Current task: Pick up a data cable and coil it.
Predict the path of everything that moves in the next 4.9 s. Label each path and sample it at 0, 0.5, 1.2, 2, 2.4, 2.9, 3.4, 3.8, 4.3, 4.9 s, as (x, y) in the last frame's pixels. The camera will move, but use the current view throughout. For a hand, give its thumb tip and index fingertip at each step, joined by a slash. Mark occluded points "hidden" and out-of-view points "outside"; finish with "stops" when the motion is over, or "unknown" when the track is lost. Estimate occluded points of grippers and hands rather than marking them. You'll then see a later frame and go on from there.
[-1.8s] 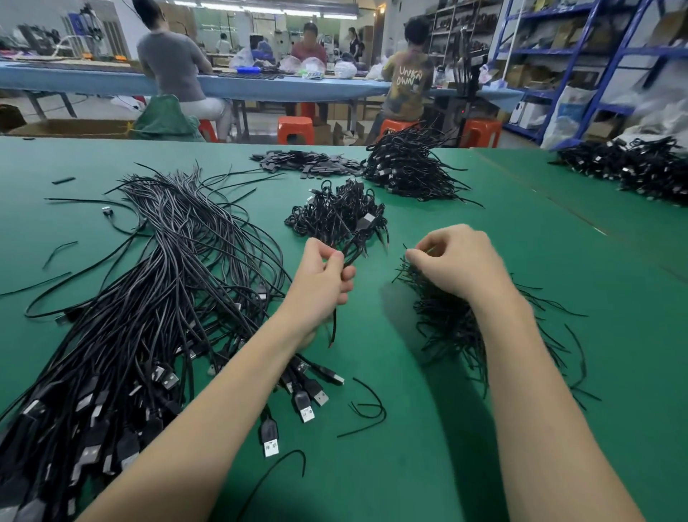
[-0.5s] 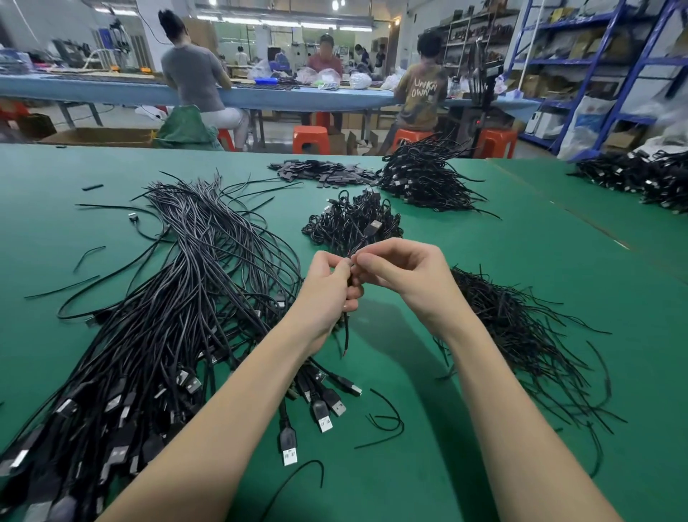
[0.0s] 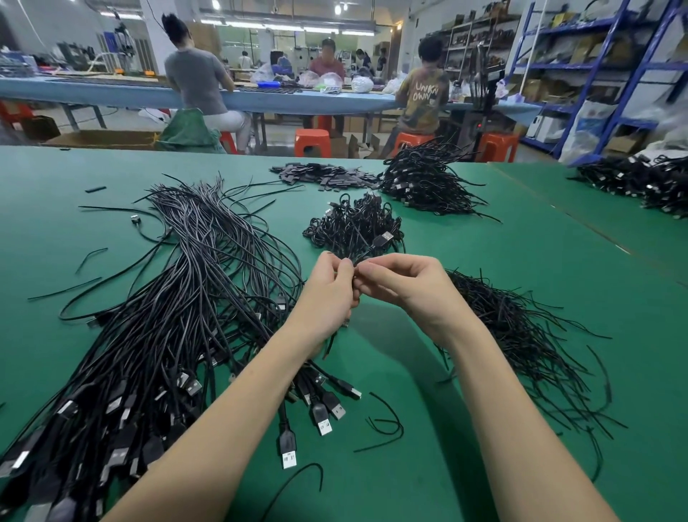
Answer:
black USB data cable: (358, 262) (362, 271) (330, 268) (338, 270) (348, 242) (333, 263) (333, 262) (335, 265) (331, 271) (346, 255)
black twist tie: (356, 266) (369, 278) (344, 253) (347, 249) (355, 247) (343, 252) (346, 252) (347, 253) (343, 261) (356, 264)
left hand: (346, 259)/(345, 273) (357, 269)/(358, 271) (346, 262)/(343, 257) (343, 242)/(350, 253) (352, 251)/(342, 234) (344, 248)/(341, 246) (341, 246)/(341, 244) (345, 251)/(345, 247) (342, 255)/(342, 255) (350, 262)/(343, 248)
right hand: (361, 271)/(358, 270) (370, 280)/(369, 281) (348, 253)/(347, 254) (352, 249)/(355, 254) (351, 249)/(349, 254) (349, 256)/(351, 248) (345, 257)/(352, 240) (351, 254)/(351, 267) (348, 261)/(351, 266) (352, 267)/(353, 272)

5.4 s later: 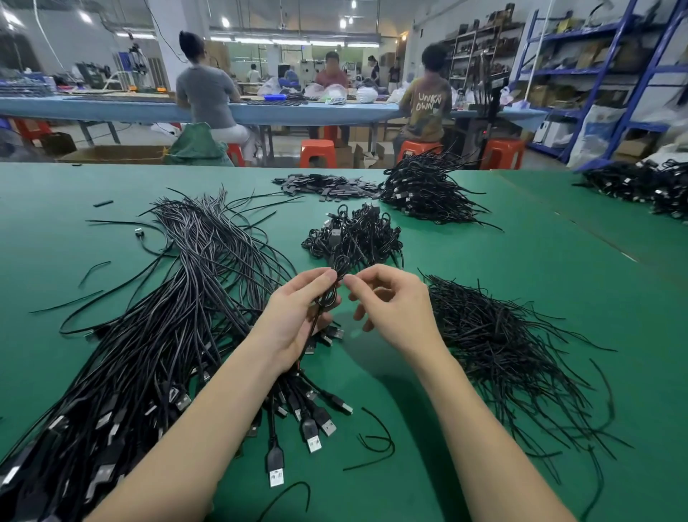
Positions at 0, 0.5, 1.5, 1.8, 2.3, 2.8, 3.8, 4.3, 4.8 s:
black USB data cable: (331, 288) (326, 278) (325, 235) hidden hidden hidden hidden hidden hidden
black USB data cable: hidden hidden hidden hidden (324, 340) (325, 344) (342, 307) (375, 274) (346, 294)
left hand: (336, 275)/(337, 271) (331, 262)/(327, 261) (326, 246)/(317, 230) (339, 261)/(343, 264) (344, 284)/(343, 320) (311, 288)/(308, 282) (304, 222)/(303, 248) (292, 212)/(291, 229) (349, 246)/(384, 257)
right hand: (346, 279)/(350, 292) (357, 273)/(347, 298) (354, 297)/(349, 321) (352, 299)/(347, 322) (337, 342)/(337, 335) (344, 356)/(346, 348) (349, 265)/(328, 331) (400, 281)/(394, 290) (357, 266)/(345, 260)

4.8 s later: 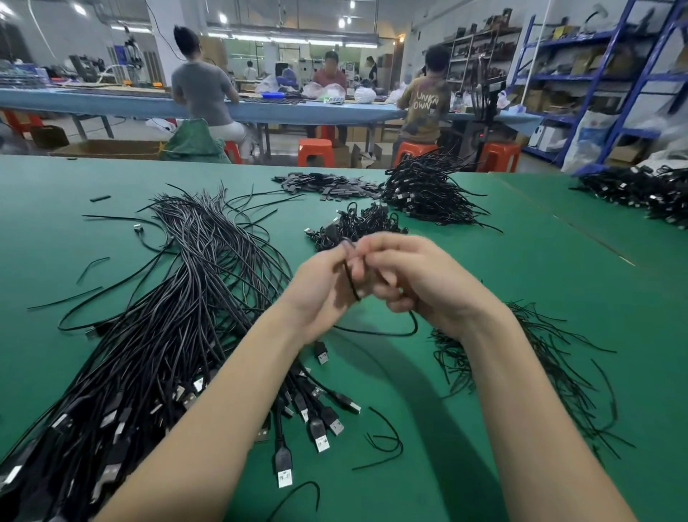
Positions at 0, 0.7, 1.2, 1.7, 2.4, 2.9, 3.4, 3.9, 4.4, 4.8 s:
black USB data cable: (355, 293) (351, 289) (337, 296) (322, 266) (333, 271) (331, 270) (357, 273) (356, 268) (387, 286) (365, 281)
left hand: (357, 245)/(394, 257) (340, 246)/(377, 260) (351, 261)/(383, 290) (328, 231)/(373, 240) (325, 237)/(351, 249) (321, 231)/(330, 250) (340, 239)/(349, 268) (359, 272)/(369, 276) (377, 276)/(373, 280) (352, 276)/(351, 280)
right hand: (366, 265)/(355, 259) (363, 304)/(359, 303) (386, 244)/(387, 241) (378, 343)/(368, 346) (348, 306)/(339, 309) (347, 307)/(350, 298) (363, 259)/(360, 258) (368, 256)/(362, 253) (376, 261)/(381, 273) (431, 333)/(422, 327)

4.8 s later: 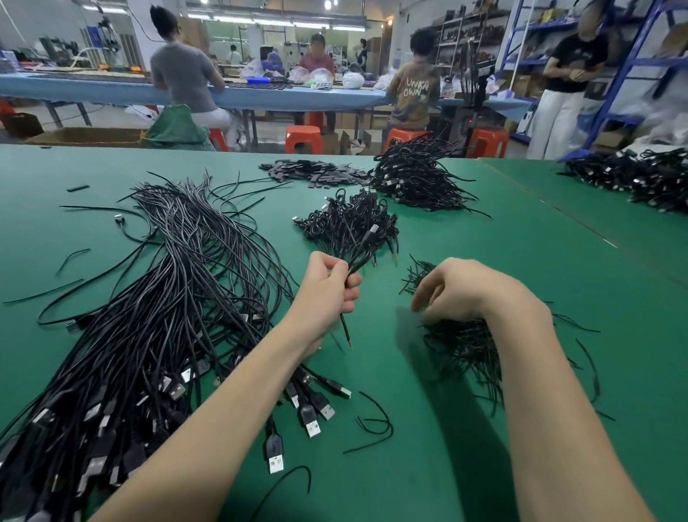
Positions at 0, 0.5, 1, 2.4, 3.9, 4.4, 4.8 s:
black USB data cable: (354, 267) (349, 265) (345, 258) (371, 263) (334, 265) stops
black twist tie: hidden (399, 278) (344, 258) (361, 256) (350, 250) (344, 252) (354, 256)
left hand: (341, 263)/(340, 267) (337, 263)/(336, 265) (334, 255)/(334, 262) (363, 265)/(359, 275) (348, 253)/(335, 243) (342, 251)/(336, 244) (349, 253)/(341, 243)
right hand: (421, 317)/(411, 312) (401, 278)/(399, 277) (350, 261)/(352, 260) (358, 251)/(360, 250) (345, 259)/(345, 256) (350, 258)/(347, 249) (355, 262)/(348, 261)

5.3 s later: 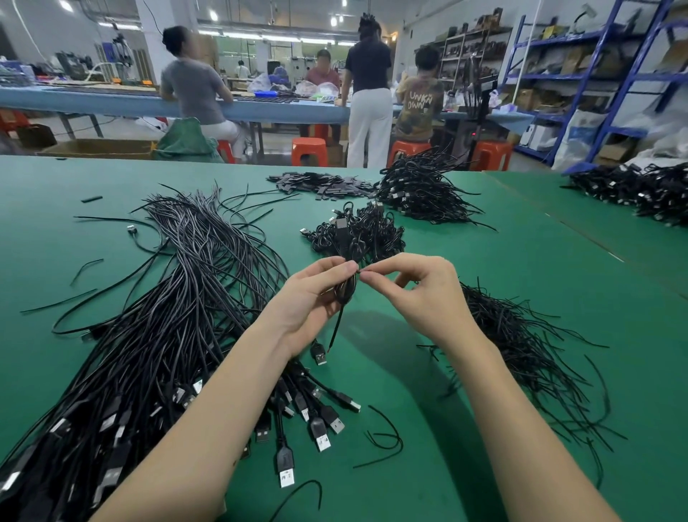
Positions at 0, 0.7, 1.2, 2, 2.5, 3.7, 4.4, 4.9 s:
black USB data cable: (345, 283) (344, 283) (347, 286) (347, 286) (332, 224) hidden hidden hidden
black USB data cable: hidden hidden hidden hidden hidden (332, 316) (355, 303) (341, 295)
left hand: (357, 270)/(351, 261) (355, 271)/(349, 264) (359, 273)/(349, 264) (359, 272)/(347, 268) (330, 217)/(327, 217) (345, 260)/(355, 304) (324, 217)/(315, 244) (361, 250)/(384, 276)
right hand: (362, 273)/(362, 274) (367, 278)/(364, 263) (364, 283)/(362, 285) (367, 274)/(367, 275) (357, 297)/(352, 307) (346, 315)/(347, 329) (376, 257)/(347, 324) (409, 259)/(407, 256)

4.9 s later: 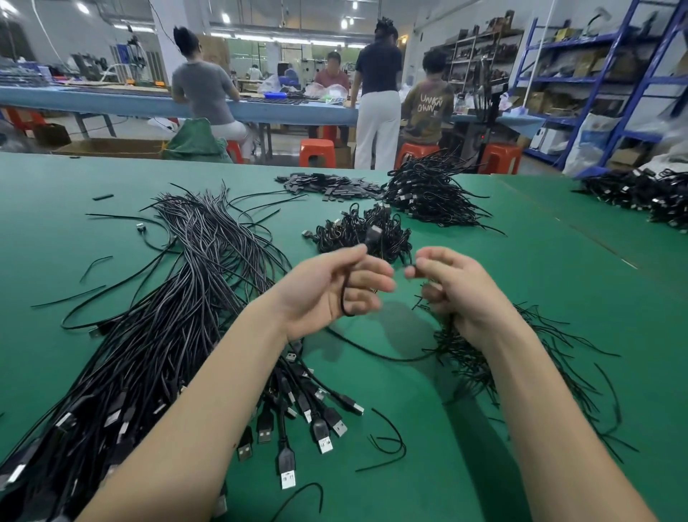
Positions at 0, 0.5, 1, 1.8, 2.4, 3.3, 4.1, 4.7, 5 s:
black USB data cable: (346, 296) (343, 279) (352, 281) (353, 280) (369, 282) (383, 276) (357, 297) (368, 285) (365, 287)
black twist tie: hidden hidden hidden hidden hidden hidden (424, 353) (372, 267) (367, 270)
left hand: (367, 251)/(389, 278) (346, 231)/(389, 241) (351, 246)/(390, 263) (349, 252)/(389, 262) (358, 250)/(352, 271) (381, 287)/(390, 278) (356, 280)/(350, 285) (365, 275)/(365, 281) (363, 276)/(362, 280)
right hand: (415, 261)/(413, 259) (368, 324)/(381, 321) (373, 304)/(373, 300) (375, 286)/(359, 281) (374, 277)/(373, 278) (370, 259)/(374, 265) (423, 353)/(426, 344) (382, 269)/(376, 260) (376, 272)/(371, 265)

